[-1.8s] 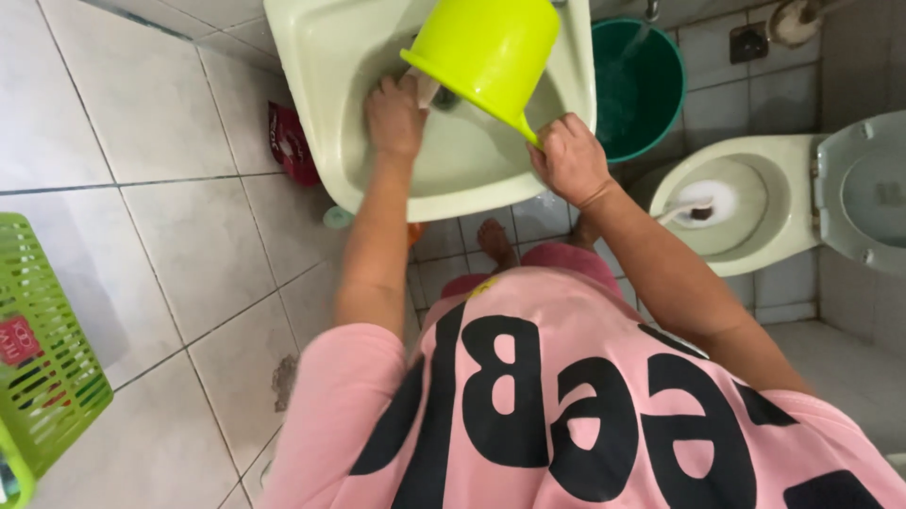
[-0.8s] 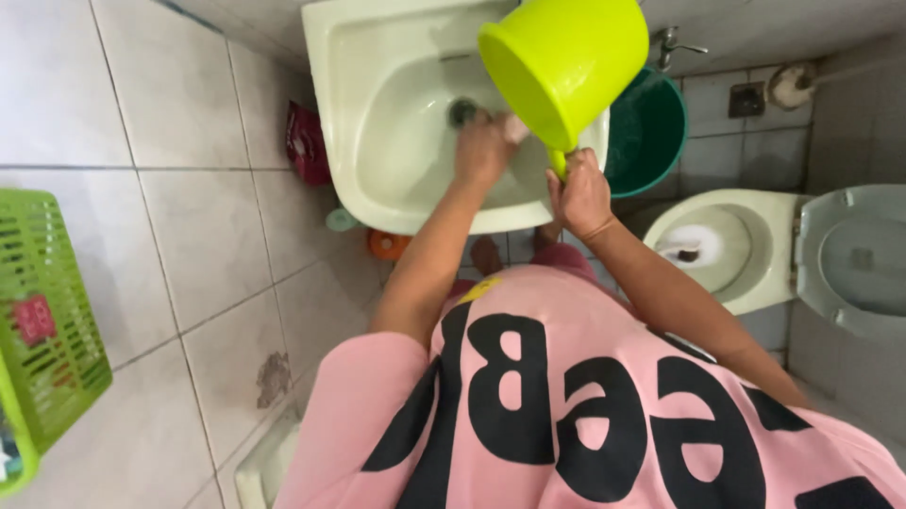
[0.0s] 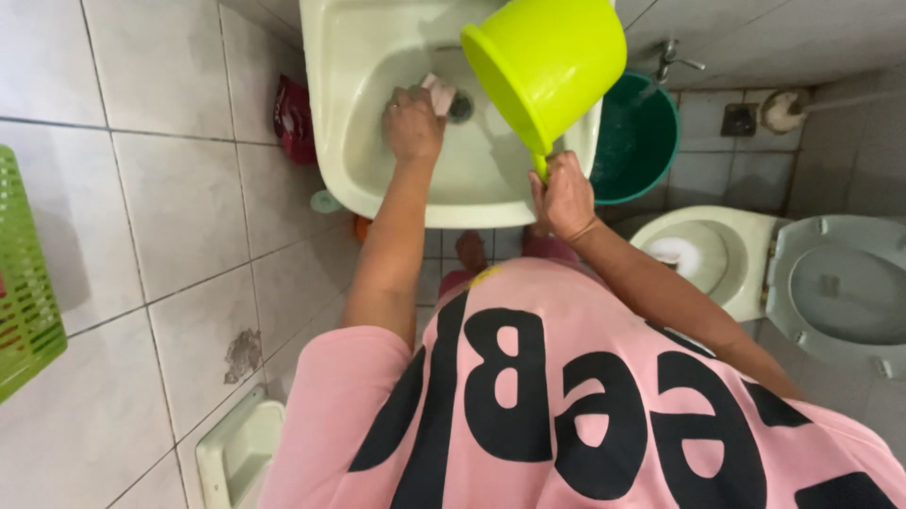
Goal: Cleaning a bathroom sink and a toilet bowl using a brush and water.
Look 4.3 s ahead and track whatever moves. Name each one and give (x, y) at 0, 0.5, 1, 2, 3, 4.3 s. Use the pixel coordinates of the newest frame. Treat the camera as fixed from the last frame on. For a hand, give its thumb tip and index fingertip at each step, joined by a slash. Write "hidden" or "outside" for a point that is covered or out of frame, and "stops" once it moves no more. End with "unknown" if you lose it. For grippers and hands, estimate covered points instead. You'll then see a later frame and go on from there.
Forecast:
lime green plastic water dipper: (545, 65) (525, 67) (421, 63) (357, 81) (373, 97) (585, 47)
pink scrub brush with loop handle: (437, 95) (459, 115) (486, 157) (429, 127) (459, 101) (480, 101)
left hand: (446, 122)/(425, 100) (466, 141)/(447, 112) (493, 167)/(480, 127) (380, 135)/(357, 127) (360, 162)/(338, 144) (570, 116)/(556, 66)
right hand: (531, 178)/(547, 167) (525, 182)/(539, 170) (490, 154)/(498, 134) (444, 137)/(446, 88) (474, 130)/(476, 91) (562, 129)/(564, 113)

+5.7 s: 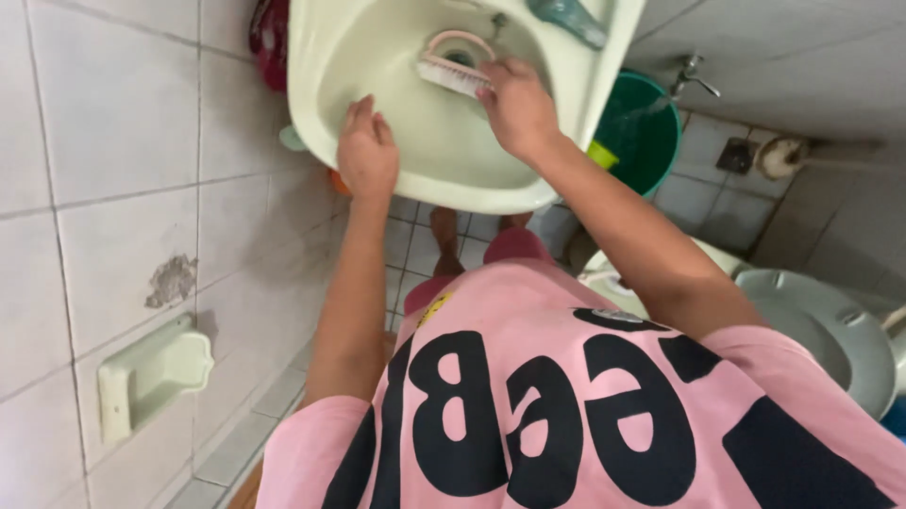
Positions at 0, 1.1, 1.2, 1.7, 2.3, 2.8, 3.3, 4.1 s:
pink scrub brush with loop handle: (456, 69) (412, 122) (451, 112) (430, 130) (410, 134) (404, 131) (466, 72) (461, 101)
right hand: (490, 89)/(486, 67) (438, 138)/(433, 92) (466, 142)/(465, 93) (457, 154)/(447, 106) (439, 153)/(421, 118) (429, 143)/(414, 118) (478, 95)/(458, 63) (481, 123)/(474, 90)

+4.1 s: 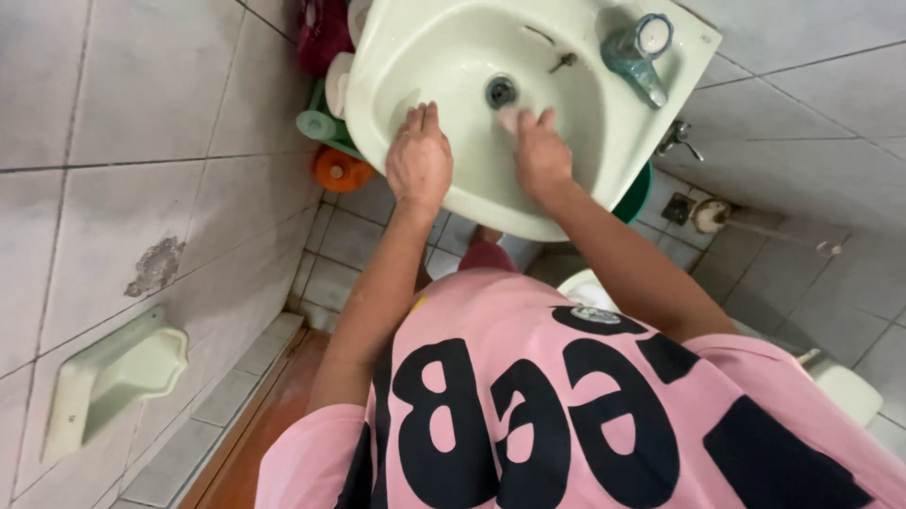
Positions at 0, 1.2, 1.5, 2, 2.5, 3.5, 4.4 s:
pink scrub brush with loop handle: (518, 123) (561, 130) (554, 125) (556, 136) (478, 97) (507, 114) (503, 194)
right hand: (524, 146)/(523, 114) (529, 125)/(530, 108) (533, 132)/(536, 109) (524, 130)/(531, 111) (474, 125)/(477, 95) (498, 141)/(510, 116) (497, 204)/(499, 182)

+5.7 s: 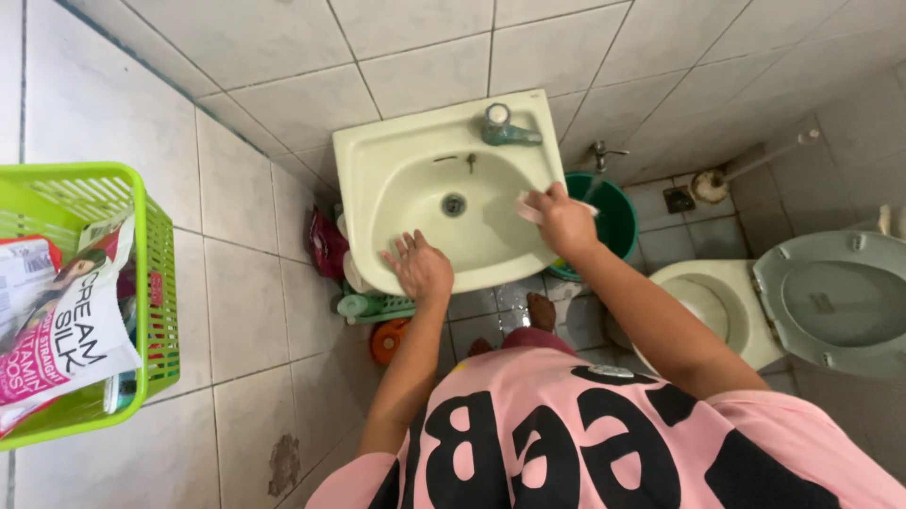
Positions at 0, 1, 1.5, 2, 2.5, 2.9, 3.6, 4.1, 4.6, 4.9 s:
pink scrub brush with loop handle: (538, 209) (540, 211) (536, 211) (530, 211) (536, 213) (528, 198) (539, 226) (545, 204) (623, 208) (584, 238)
left hand: (429, 248)/(414, 231) (434, 249)/(419, 233) (433, 248)/(415, 234) (431, 246)/(413, 231) (431, 245)/(415, 228) (433, 249)/(417, 233) (503, 241)/(484, 218) (531, 220)/(521, 210) (632, 224)/(607, 204) (588, 237)/(568, 231)
right hand: (538, 215)/(526, 198) (532, 217)/(522, 204) (533, 218)/(518, 202) (529, 213)/(527, 197) (531, 212)/(532, 197) (530, 205)/(518, 193) (538, 226)/(531, 211) (550, 221)/(544, 193) (620, 219)/(630, 197) (598, 257)/(593, 228)

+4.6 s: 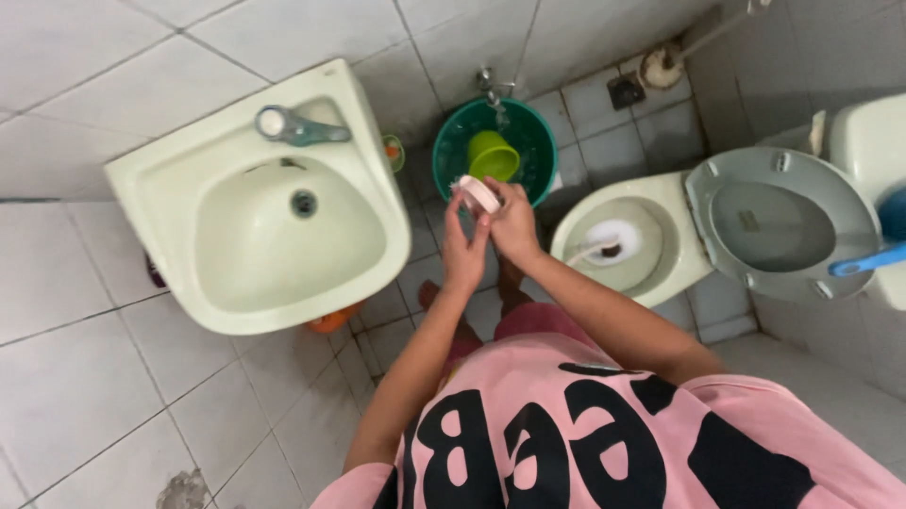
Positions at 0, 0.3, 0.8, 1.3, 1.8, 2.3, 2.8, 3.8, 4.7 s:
lime green plastic water dipper: (493, 157) (493, 157) (493, 157) (493, 157) (489, 161) (459, 161) (488, 146) (218, 123) (157, 244)
pink scrub brush with loop handle: (477, 195) (461, 215) (450, 205) (443, 207) (443, 208) (443, 221) (474, 223) (309, 163) (255, 215)
left hand: (484, 217)/(459, 192) (465, 213)/(450, 203) (436, 202)/(433, 198) (429, 206)/(427, 203) (431, 207)/(430, 204) (432, 217)/(430, 214) (463, 209)/(457, 208) (307, 159)/(296, 144) (253, 211)/(249, 190)
right hand: (476, 208)/(485, 179) (474, 239)/(469, 203) (500, 200)/(497, 195) (481, 192)/(481, 199) (493, 186)/(502, 182) (465, 183)/(474, 195) (509, 195)/(513, 212) (351, 162)/(356, 169) (322, 255)/(335, 256)

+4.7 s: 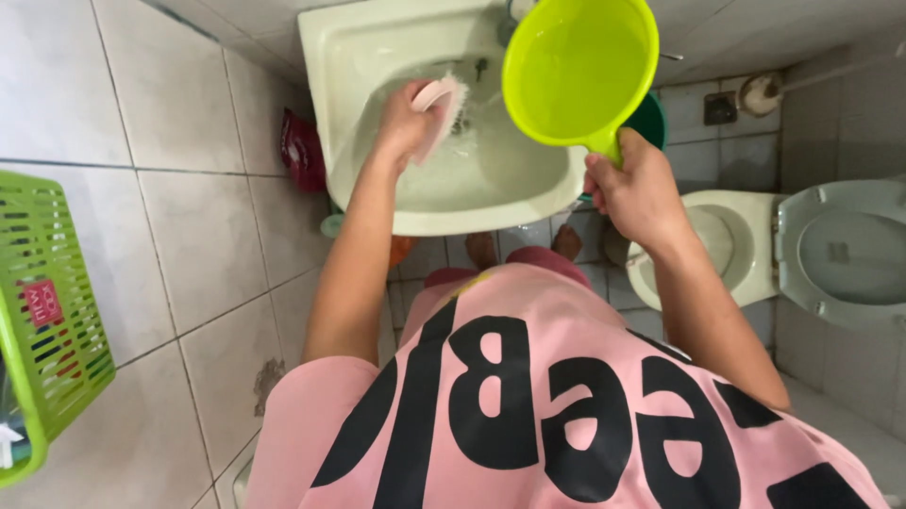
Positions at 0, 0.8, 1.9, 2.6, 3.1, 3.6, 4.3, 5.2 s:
lime green plastic water dipper: (580, 68) (530, 127) (890, 134) (842, 174) (718, 185) (650, 191) (609, 193) (578, 177)
pink scrub brush with loop handle: (437, 115) (411, 157) (564, 147) (636, 185) (547, 218) (503, 226) (457, 212) (464, 216)
left hand: (440, 110)/(440, 87) (420, 176)/(395, 141) (575, 154)/(546, 130) (613, 205)/(630, 165) (550, 217)/(542, 214) (501, 226)/(502, 223) (455, 211)/(453, 207) (457, 209)/(460, 211)
right hand: (589, 157)/(597, 163) (560, 212)/(573, 212) (693, 216)/(711, 203) (709, 241)/(705, 248) (645, 260)/(641, 270) (614, 264)/(612, 273) (581, 259)/(579, 265) (545, 229)/(546, 233)

